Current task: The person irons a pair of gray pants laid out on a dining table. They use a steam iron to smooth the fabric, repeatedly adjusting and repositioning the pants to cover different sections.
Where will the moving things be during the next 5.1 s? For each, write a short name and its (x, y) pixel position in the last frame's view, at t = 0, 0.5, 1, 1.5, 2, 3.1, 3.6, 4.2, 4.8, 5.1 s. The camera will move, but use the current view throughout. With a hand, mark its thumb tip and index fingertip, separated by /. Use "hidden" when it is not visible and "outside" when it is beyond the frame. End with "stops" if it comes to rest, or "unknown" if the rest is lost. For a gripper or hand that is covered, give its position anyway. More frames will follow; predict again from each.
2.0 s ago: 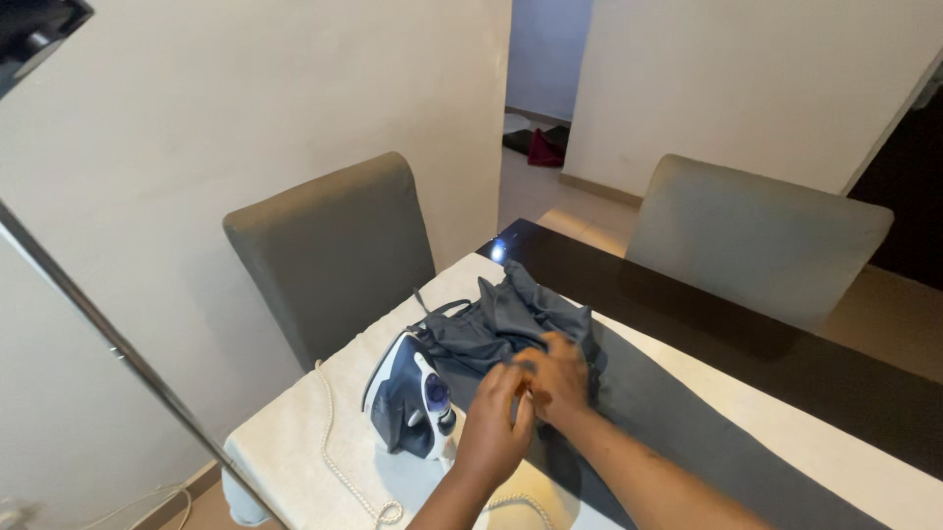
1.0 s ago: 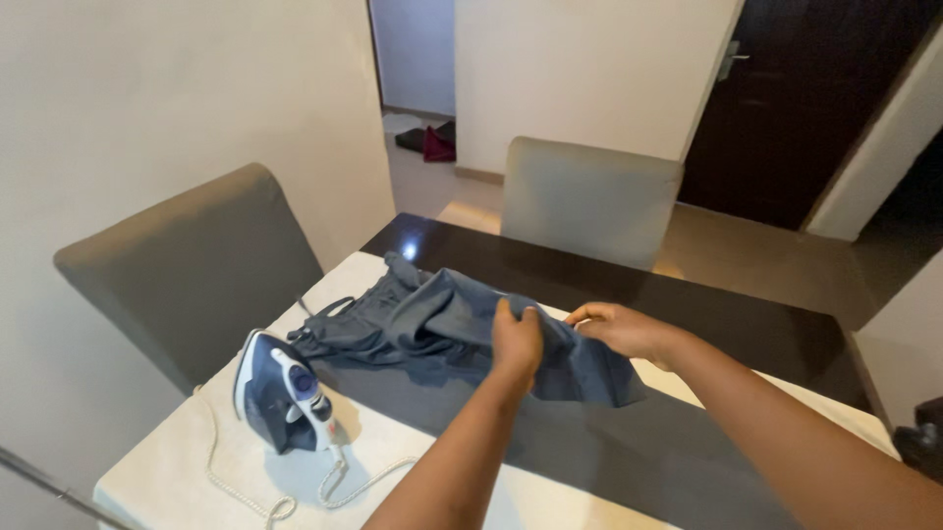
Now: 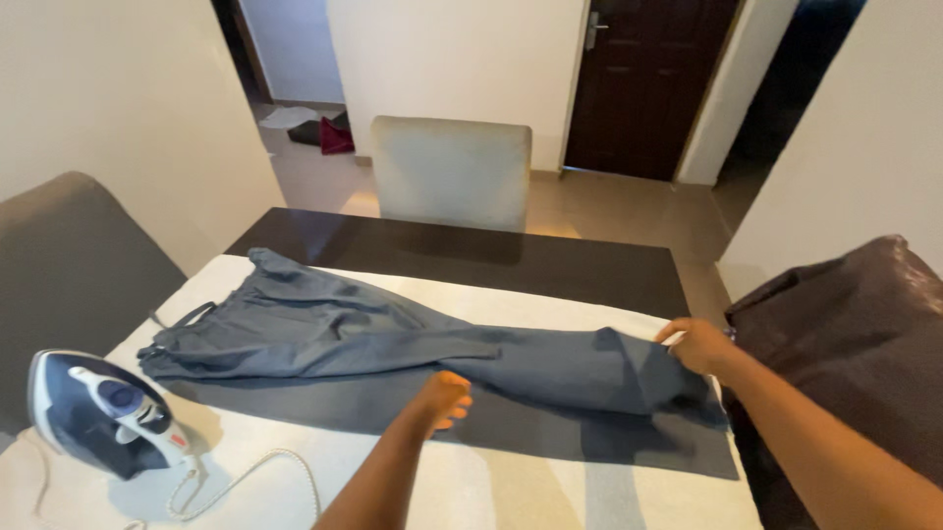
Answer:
gray drawstring pants: (413, 361) (406, 363) (413, 363) (415, 369) (428, 353) (407, 355) (405, 336) (404, 362) (402, 359) (411, 358)
left hand: (469, 387)/(470, 385) (503, 390)/(505, 394) (540, 371)/(538, 383) (541, 380)/(543, 387) (543, 412)/(530, 443) (495, 405)/(502, 397) (476, 356)/(487, 347) (476, 432)/(479, 415) (448, 414)/(460, 411) (432, 300)/(443, 300)
right hand: (668, 350)/(656, 348) (634, 423)/(627, 392) (672, 476)/(647, 465) (655, 450)/(657, 437) (691, 384)/(687, 363) (708, 455)/(692, 445) (728, 340)/(711, 333) (707, 417)/(708, 403) (701, 420)/(704, 429) (721, 340)/(714, 344)

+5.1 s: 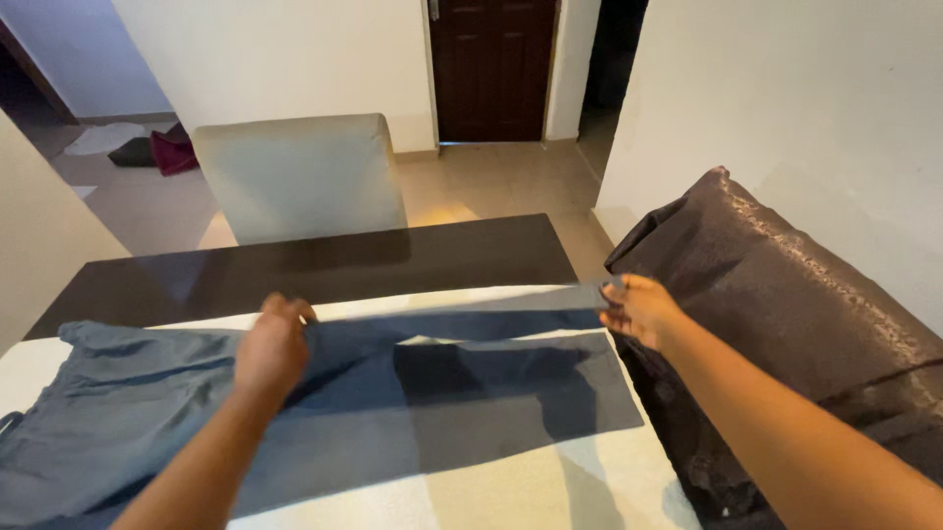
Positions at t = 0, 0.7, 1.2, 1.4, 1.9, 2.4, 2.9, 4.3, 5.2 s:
gray drawstring pants: (287, 412) (275, 408) (280, 406) (287, 407) (272, 394) (273, 418) (273, 418) (162, 389) (189, 402)
left hand: (299, 336)/(314, 331) (354, 442)/(355, 439) (382, 379)/(408, 347) (378, 372)/(401, 345) (379, 365)/(375, 346) (413, 411)/(413, 368) (283, 446)/(260, 412) (60, 354)/(34, 343) (48, 321)/(35, 329)
right hand: (606, 291)/(601, 296) (620, 378)/(614, 372) (580, 361)/(577, 341) (574, 358)/(579, 350) (586, 338)/(589, 335) (536, 384)/(530, 350) (458, 373)/(451, 360) (104, 329)/(95, 320) (104, 331)/(115, 342)

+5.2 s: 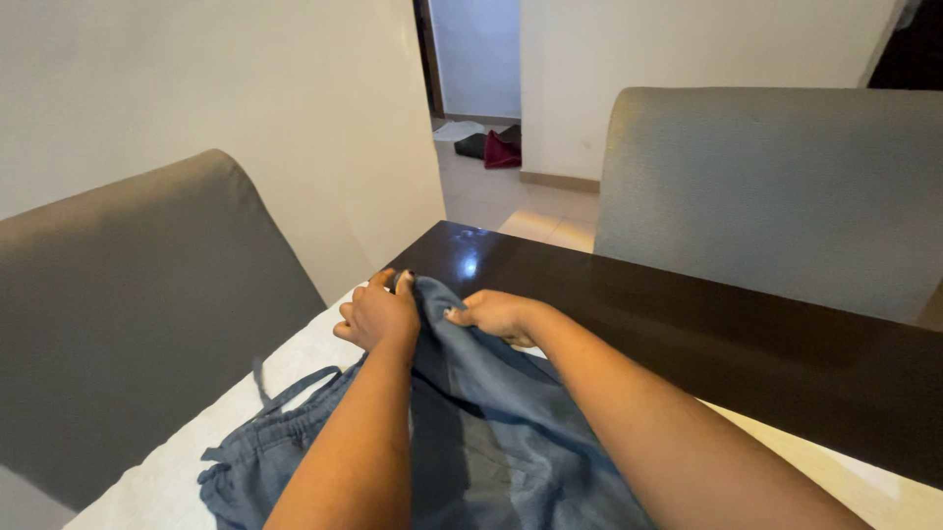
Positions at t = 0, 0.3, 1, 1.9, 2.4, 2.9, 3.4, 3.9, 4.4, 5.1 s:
gray drawstring pants: (508, 471) (509, 483) outside (550, 505) (562, 465) (573, 509) outside outside outside outside
left hand: (407, 281)/(392, 284) (458, 316)/(425, 286) (431, 468)/(421, 441) (284, 489)/(254, 466) (224, 478)/(251, 450) outside/(211, 527) outside outside outside outside
right hand: (447, 314)/(448, 330) (478, 322)/(484, 314) (454, 465)/(430, 444) (273, 415)/(284, 422) (251, 449)/(249, 447) (286, 489)/(259, 480) outside outside outside outside

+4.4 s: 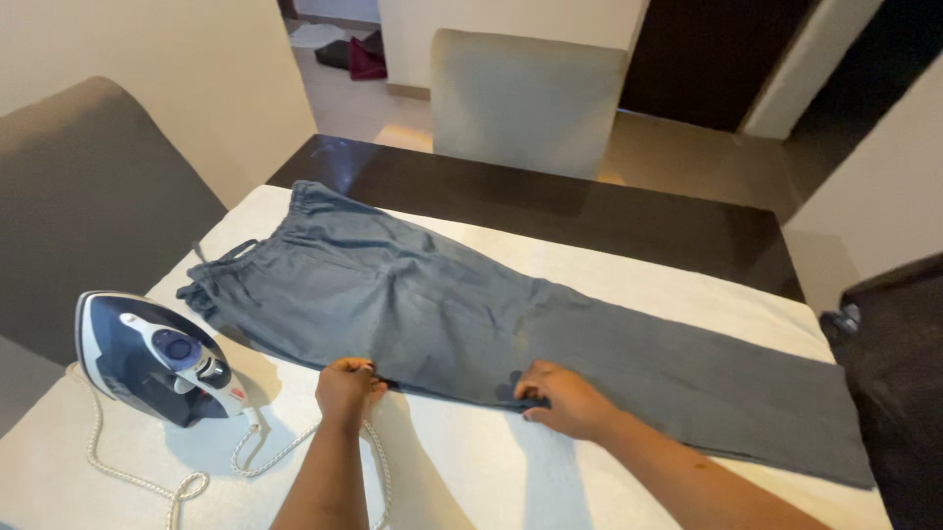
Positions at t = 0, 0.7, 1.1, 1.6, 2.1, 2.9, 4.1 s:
blue and white steam iron: (159, 362) (159, 362) hidden hidden hidden (229, 339) (731, 422)
left hand: (371, 369)/(373, 368) (437, 346)/(440, 346) (562, 352)/(563, 329) (661, 438)/(643, 356) (644, 421)/(625, 367) (250, 435)/(256, 431) (580, 369)/(583, 346)
right hand: (524, 422)/(518, 400) (637, 424)/(636, 423) (759, 391)/(762, 390) (760, 422)/(777, 382) (779, 427)/(807, 396) (244, 385)/(255, 336) (729, 368)/(747, 356)

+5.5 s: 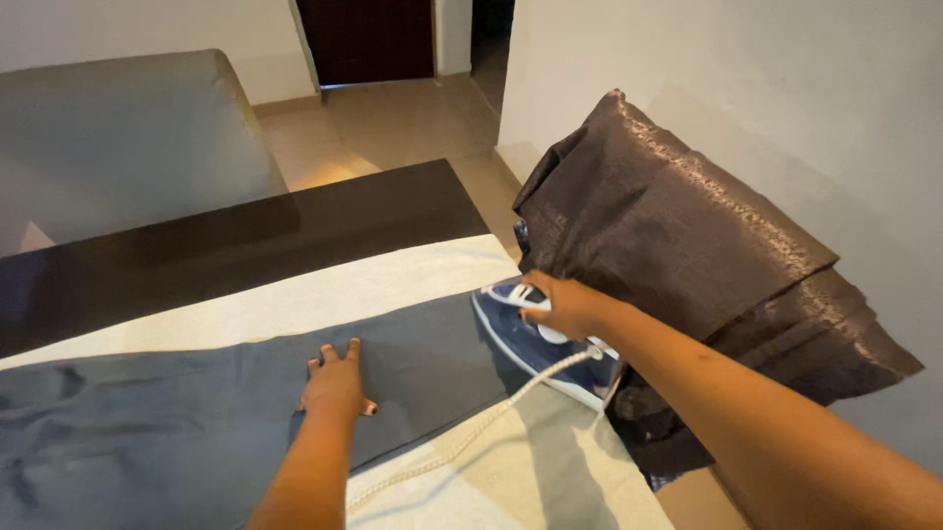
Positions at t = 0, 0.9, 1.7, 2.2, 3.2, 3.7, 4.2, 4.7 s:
gray drawstring pants: (177, 442) (177, 442) (177, 442) (177, 442) (195, 399) (206, 390) stops
blue and white steam iron: (545, 343) (441, 404) (251, 498) outside outside outside outside outside
left hand: (377, 411)/(355, 336) (286, 485)/(256, 431) outside outside outside outside outside outside
right hand: (530, 318)/(530, 284) (437, 409)/(418, 375) (218, 504)/(221, 450) outside/(75, 484) outside outside outside outside

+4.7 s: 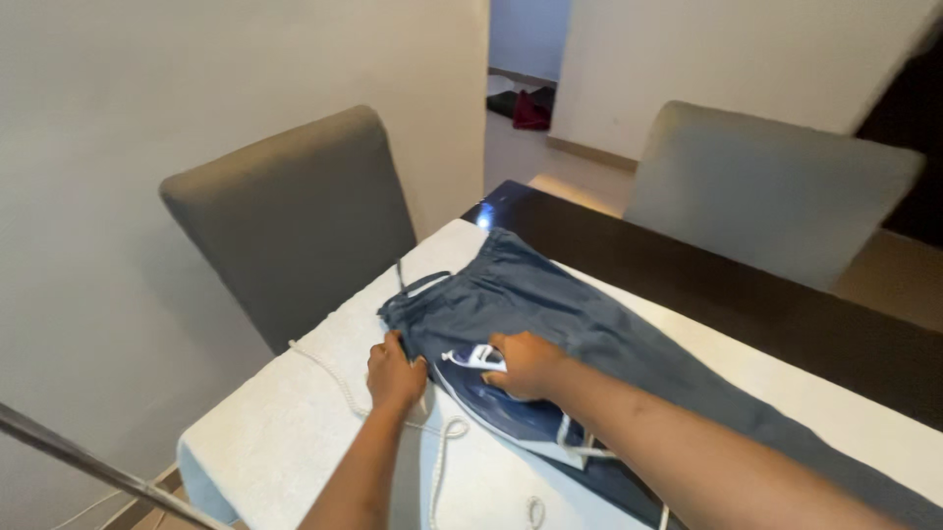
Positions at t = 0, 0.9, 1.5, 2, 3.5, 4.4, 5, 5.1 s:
blue and white steam iron: (508, 400) (672, 488) (620, 453) (501, 396) outside (553, 358) (540, 327) (554, 335)
left hand: (422, 361)/(400, 333) (483, 417)/(480, 372) (452, 390)/(469, 362) (398, 370)/(395, 360) (530, 445)/(519, 404) (453, 339)/(460, 304) (431, 329)/(436, 305) (430, 331)/(436, 306)
right hand: (486, 382)/(494, 350) (667, 495)/(653, 432) (618, 462)/(598, 392) (488, 397)/(483, 339) outside/(748, 486) (536, 336)/(546, 310) (508, 298)/(523, 280) (522, 299)/(535, 280)

